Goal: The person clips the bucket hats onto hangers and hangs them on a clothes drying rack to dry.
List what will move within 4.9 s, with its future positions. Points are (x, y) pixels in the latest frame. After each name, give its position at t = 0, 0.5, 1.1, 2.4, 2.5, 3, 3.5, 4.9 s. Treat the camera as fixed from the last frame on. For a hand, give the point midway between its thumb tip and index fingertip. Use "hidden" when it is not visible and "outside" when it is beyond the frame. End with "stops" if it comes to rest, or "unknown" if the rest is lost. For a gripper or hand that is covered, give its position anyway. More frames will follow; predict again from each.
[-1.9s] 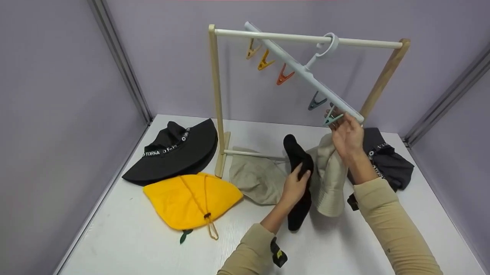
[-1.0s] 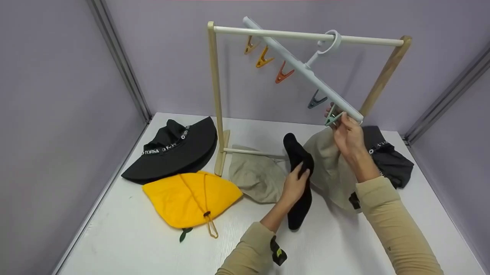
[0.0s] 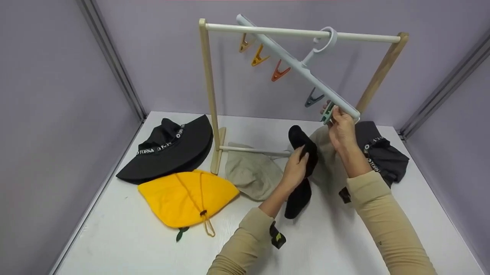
light blue clip hanger: (301, 69) (299, 68) (300, 69) (299, 68) (299, 68) (298, 66) (296, 63) (296, 59)
plain black bucket hat: (303, 170) (302, 167) (303, 163) (305, 162) (305, 162) (304, 158) (305, 146) (296, 142)
left hand: (305, 148) (312, 137) (321, 130) (315, 124) (315, 124) (310, 128) (302, 149) (246, 182)
right hand: (332, 103) (331, 104) (331, 105) (329, 105) (329, 106) (327, 107) (324, 120) (259, 193)

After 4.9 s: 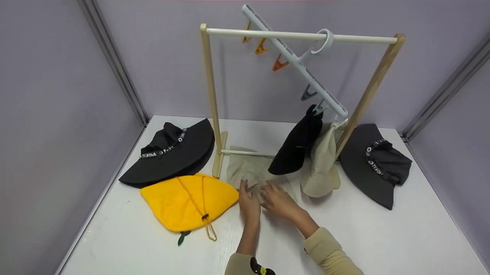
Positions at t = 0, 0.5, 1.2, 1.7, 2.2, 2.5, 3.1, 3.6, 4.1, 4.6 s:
left hand: (248, 185) (251, 191) (252, 190) (252, 190) (253, 192) (253, 192) (256, 185) (259, 175) (252, 171) (247, 163)
right hand: (261, 196) (262, 201) (262, 201) (263, 194) (264, 193) (264, 192) (272, 187) (269, 182) (264, 185) (256, 184)

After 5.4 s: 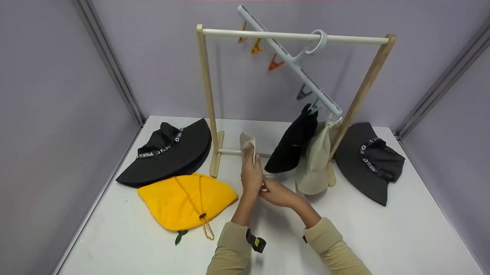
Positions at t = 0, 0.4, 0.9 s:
right hand: (254, 181) (278, 127) (305, 95)

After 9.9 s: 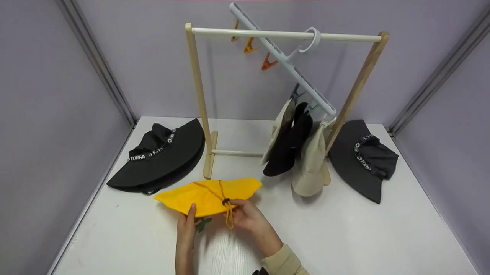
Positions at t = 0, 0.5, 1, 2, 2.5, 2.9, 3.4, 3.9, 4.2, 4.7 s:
yellow bucket hat: (207, 196) (218, 195) (225, 193) (232, 191) (232, 187) (231, 185) (230, 186) (230, 187) (231, 187) hidden
left hand: (191, 202) (190, 204) (222, 208) (236, 204) (234, 189) (230, 180) stops
right hand: (227, 201) (239, 197) (244, 196) (255, 194) (255, 185) (253, 180) (271, 99) (274, 76) (273, 71) unknown

